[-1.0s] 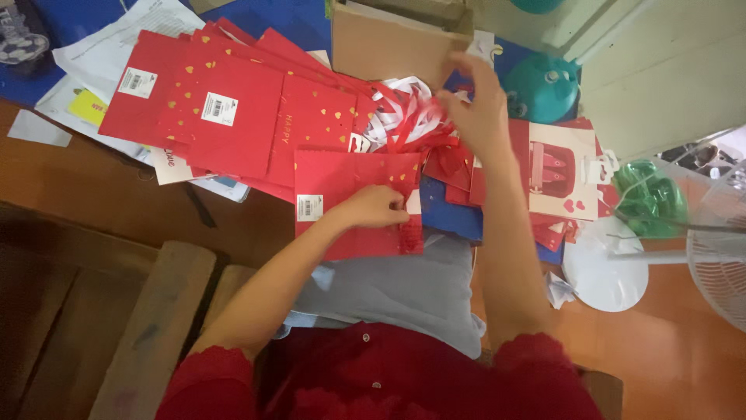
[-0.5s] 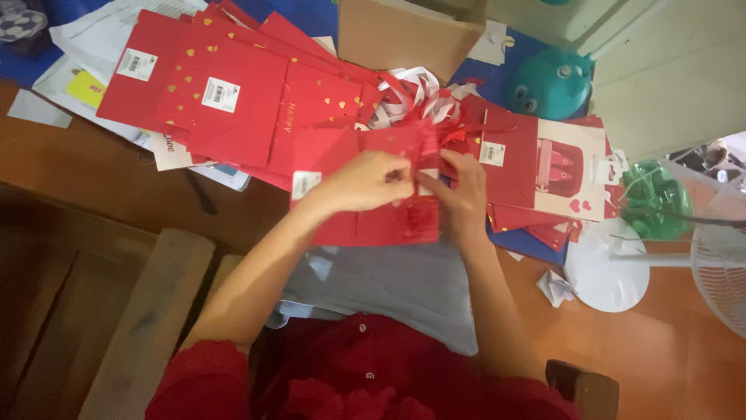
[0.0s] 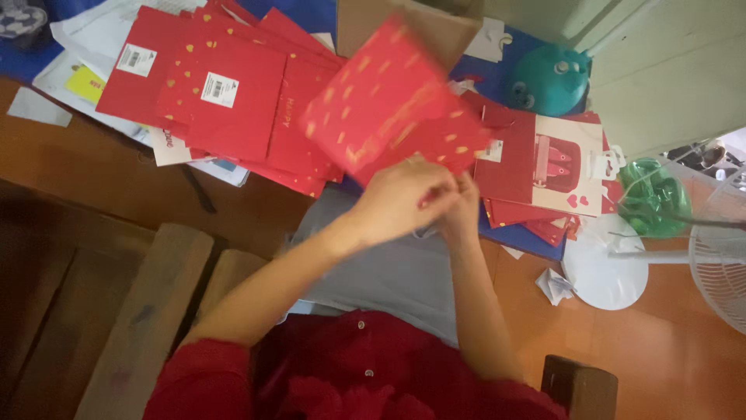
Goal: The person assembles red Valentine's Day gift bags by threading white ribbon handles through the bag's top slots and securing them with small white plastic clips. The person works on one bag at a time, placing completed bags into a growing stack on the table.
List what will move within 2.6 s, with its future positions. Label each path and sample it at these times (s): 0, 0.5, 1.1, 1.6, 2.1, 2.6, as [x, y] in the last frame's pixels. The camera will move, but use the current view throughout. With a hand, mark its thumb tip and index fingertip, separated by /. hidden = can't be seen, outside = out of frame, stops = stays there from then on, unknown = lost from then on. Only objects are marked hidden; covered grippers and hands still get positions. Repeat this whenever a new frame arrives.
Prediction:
red gift bag with gold hearts: [394, 111] [354, 168] [350, 179] stops
left hand: [449, 201]/[443, 193] [414, 187]/[400, 175] [401, 198]/[394, 197] [395, 191]/[385, 188] [393, 192]/[382, 187] [390, 187]/[396, 174]
right hand: [438, 180]/[442, 173] [424, 188]/[419, 166] [410, 195]/[407, 186] [421, 192]/[420, 203] [416, 192]/[412, 187] [426, 196]/[422, 181]

